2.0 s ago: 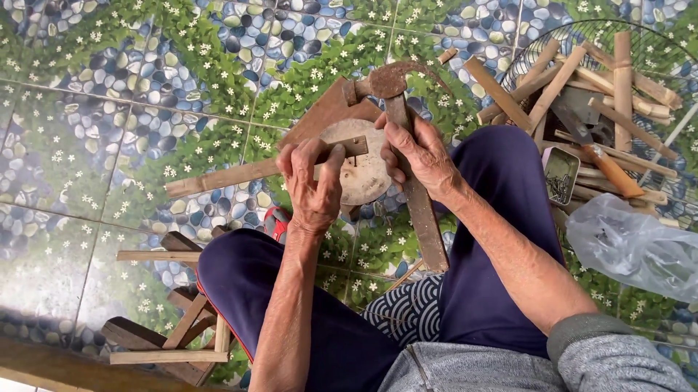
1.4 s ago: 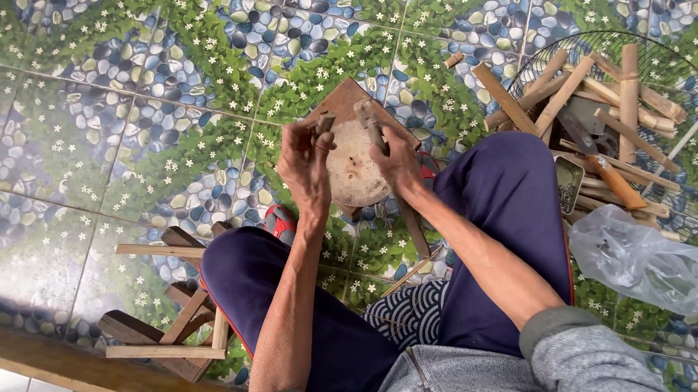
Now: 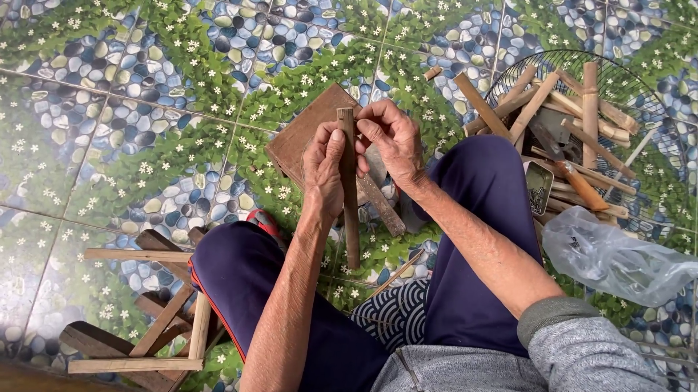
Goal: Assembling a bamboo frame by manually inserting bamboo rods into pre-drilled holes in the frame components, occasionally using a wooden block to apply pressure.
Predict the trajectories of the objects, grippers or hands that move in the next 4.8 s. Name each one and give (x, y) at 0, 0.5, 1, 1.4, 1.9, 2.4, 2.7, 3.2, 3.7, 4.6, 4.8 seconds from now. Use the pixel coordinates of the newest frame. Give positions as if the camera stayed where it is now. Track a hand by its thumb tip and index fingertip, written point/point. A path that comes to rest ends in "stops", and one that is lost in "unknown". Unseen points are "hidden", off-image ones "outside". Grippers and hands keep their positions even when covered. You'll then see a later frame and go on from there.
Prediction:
bamboo slat with a nail in one end: (350, 187) (347, 191) (345, 192) (344, 194) (343, 201) (339, 199) (336, 198) (329, 200) (328, 207) (323, 194) (328, 188)
left hand: (337, 130)/(352, 126) (350, 132)/(362, 126) (351, 131)/(362, 123) (350, 134)/(362, 128) (346, 135)/(358, 129) (338, 136)/(352, 133) (339, 139)/(349, 129) (341, 149)/(351, 136) (344, 152)/(355, 143) (323, 132)/(328, 132) (325, 122)/(330, 130)
right hand: (357, 120)/(356, 120) (360, 119)/(360, 113) (358, 121)/(355, 110) (361, 122)/(357, 112) (355, 130)/(352, 113) (348, 128)/(350, 124) (352, 126)/(348, 104) (356, 136)/(353, 129) (356, 138)/(354, 133) (383, 139)/(376, 133) (360, 159)/(356, 151)

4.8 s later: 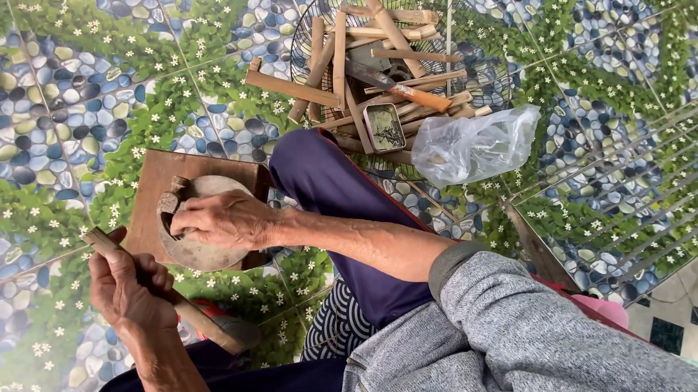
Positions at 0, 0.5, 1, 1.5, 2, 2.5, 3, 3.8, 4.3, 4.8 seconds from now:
bamboo slat with a nail in one end: (166, 292) (167, 282) (177, 268) (152, 228) (147, 263) (161, 215) (111, 247) (107, 293) (91, 287) (97, 301)
L-shaped bamboo frame piece: (294, 89) (294, 89) (290, 87) (284, 82) (304, 95) (270, 63) (129, 168) (156, 204) (165, 236) (143, 195)
left hand: (99, 243)/(126, 235) (110, 238)/(125, 228) (134, 222)/(142, 205) (144, 219)/(157, 204) (122, 235)/(136, 218) (151, 216)/(173, 201) (100, 247)/(112, 227) (46, 272)/(59, 259) (15, 282)/(15, 268) (119, 241)/(113, 223)
right hand: (188, 233)/(178, 229) (186, 237)/(180, 241) (271, 96)/(275, 79) (265, 78)/(274, 66) (283, 101)/(281, 75) (257, 78)/(245, 42) (122, 190)/(96, 159) (147, 225)/(116, 205) (158, 265)/(127, 251) (125, 219)/(124, 195)

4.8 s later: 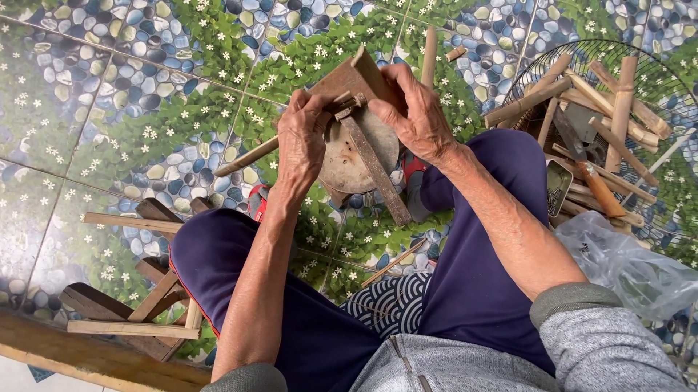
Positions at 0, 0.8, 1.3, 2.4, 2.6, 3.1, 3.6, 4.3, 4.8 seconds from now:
bamboo slat with a nail in one end: (278, 142) (323, 103) (277, 91) (281, 79) (285, 76) (287, 60) (285, 44) (342, 66) (310, 52)
L-shaped bamboo frame piece: (387, 96) (397, 77) (389, 95) (380, 117) (380, 117) (379, 112) (377, 113) (334, 138) (327, 130)
left hand: (325, 112)/(335, 97) (354, 122)/(360, 119) (318, 96)/(325, 87) (297, 105)/(296, 110) (302, 111)/(297, 108) (308, 117)/(306, 107) (312, 116)/(302, 103) (286, 118)/(293, 115) (273, 109)/(275, 99)
right hand: (372, 104)/(378, 85) (372, 83)/(380, 80) (362, 105)/(371, 94) (347, 132)/(338, 113) (345, 131)/(337, 111) (346, 127)/(339, 106) (341, 126)/(335, 106) (306, 137)/(310, 118) (288, 134)/(283, 109)

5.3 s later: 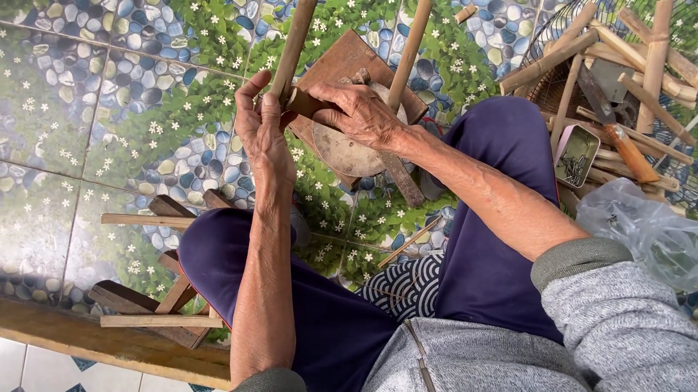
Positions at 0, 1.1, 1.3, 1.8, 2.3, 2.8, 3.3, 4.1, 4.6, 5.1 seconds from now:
claw hammer with wooden handle: (389, 159) (389, 159) (389, 159) (389, 159) (389, 159) (389, 159) (389, 159) (389, 159) (389, 159) (381, 136)
bamboo slat with a nail in one end: (299, 27) (333, 29) (296, 27) (288, 34) (283, 33) (293, 38) (288, 18) (281, 7) (236, 11) (168, 16)
L-shaped bamboo frame piece: (336, 115) (351, 83) (350, 85) (357, 95) (360, 92) (356, 97) (353, 101) (329, 111) (296, 123) (260, 128)
left hand: (268, 94)/(267, 76) (293, 95)/(305, 89) (287, 91)/(300, 85) (281, 90)/(289, 84) (277, 91)/(288, 83) (284, 91)/(292, 84) (275, 93)/(286, 89) (259, 83)/(257, 80) (219, 78)/(221, 74) (167, 96)/(171, 94)
right hand: (310, 115)/(298, 99) (332, 69)/(319, 42) (331, 86)/(320, 64) (322, 96)/(313, 77) (326, 95)/(317, 75) (323, 96)/(315, 81) (314, 101)/(308, 82) (286, 104)/(285, 83) (351, 55)/(341, 46) (382, 159)/(392, 136)

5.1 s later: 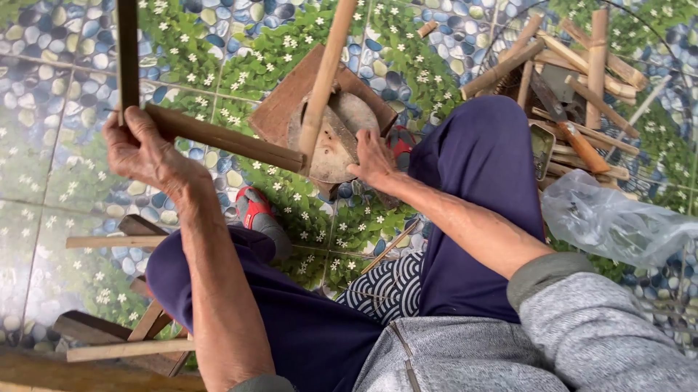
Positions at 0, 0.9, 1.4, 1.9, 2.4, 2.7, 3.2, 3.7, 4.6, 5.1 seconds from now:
claw hammer with wooden handle: (349, 144) (530, 106) (509, 114) (508, 104) stops
bamboo slat with a nail in one end: (128, 33) (165, 3) outside (283, 29) (325, 68) (324, 61) (317, 62) stops
L-shaped bamboo frame piece: (227, 139) (245, 144) (268, 144) (302, 150) (299, 137) stops
left hand: (128, 110)/(133, 109) (161, 110)/(163, 119) (194, 101)/(190, 100) (245, 97)/(244, 92) (256, 99)/(265, 94) (251, 107)/(264, 98) (256, 113)/(267, 98) (262, 110)/(268, 98) stops
right hand: (353, 166)/(361, 144) (510, 122)/(538, 115) (480, 145)/(497, 147) (317, 137)/(313, 114) (293, 140)/(295, 137) (295, 140)/(296, 137) (302, 141)/(299, 139) stops

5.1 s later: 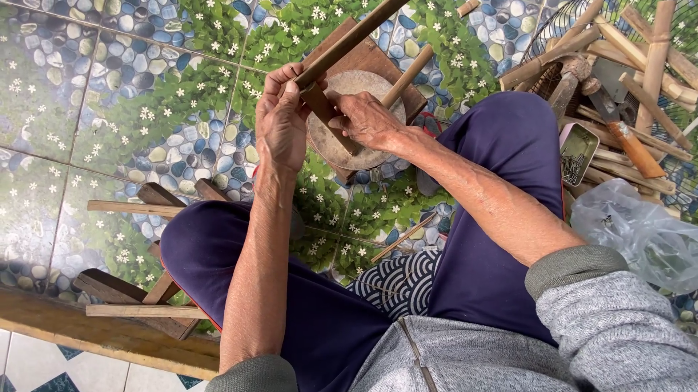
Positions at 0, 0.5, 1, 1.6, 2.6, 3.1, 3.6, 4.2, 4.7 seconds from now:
bamboo slat with a nail in one end: (352, 37) (345, 42) (358, 46) (376, 60) (386, 57) (386, 80) (393, 53) stops
left hand: (295, 84)/(297, 72) (291, 83)/(295, 73) (295, 88)/(297, 78) (291, 91)/(298, 83) (306, 86)/(310, 74) (310, 92)/(313, 78) (328, 92)/(335, 82) (326, 94)/(327, 78) (326, 93)/(329, 80)
right hand: (333, 121)/(328, 115) (330, 119)/(328, 117) (322, 119)/(326, 122) (317, 123)/(327, 120) (333, 82)/(348, 45) (342, 82)/(339, 74) (349, 62)/(346, 53) (339, 69)/(342, 55) (335, 74)/(337, 62)

